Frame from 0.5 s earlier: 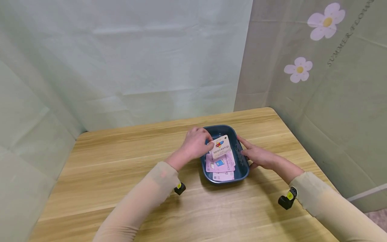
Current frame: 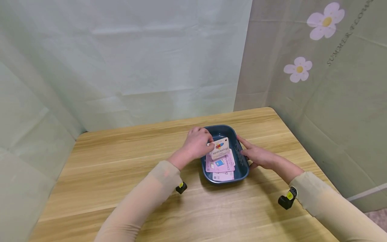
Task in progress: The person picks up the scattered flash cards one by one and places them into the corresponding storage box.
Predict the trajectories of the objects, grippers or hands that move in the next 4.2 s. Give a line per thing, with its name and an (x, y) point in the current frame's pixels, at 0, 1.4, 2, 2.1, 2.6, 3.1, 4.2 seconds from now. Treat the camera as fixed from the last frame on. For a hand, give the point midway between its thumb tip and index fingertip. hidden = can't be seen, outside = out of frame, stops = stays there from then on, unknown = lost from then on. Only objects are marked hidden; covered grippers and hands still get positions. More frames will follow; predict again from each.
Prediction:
left hand: (205, 145) (205, 144) (204, 142) (204, 142) (203, 142) (205, 137) (183, 133)

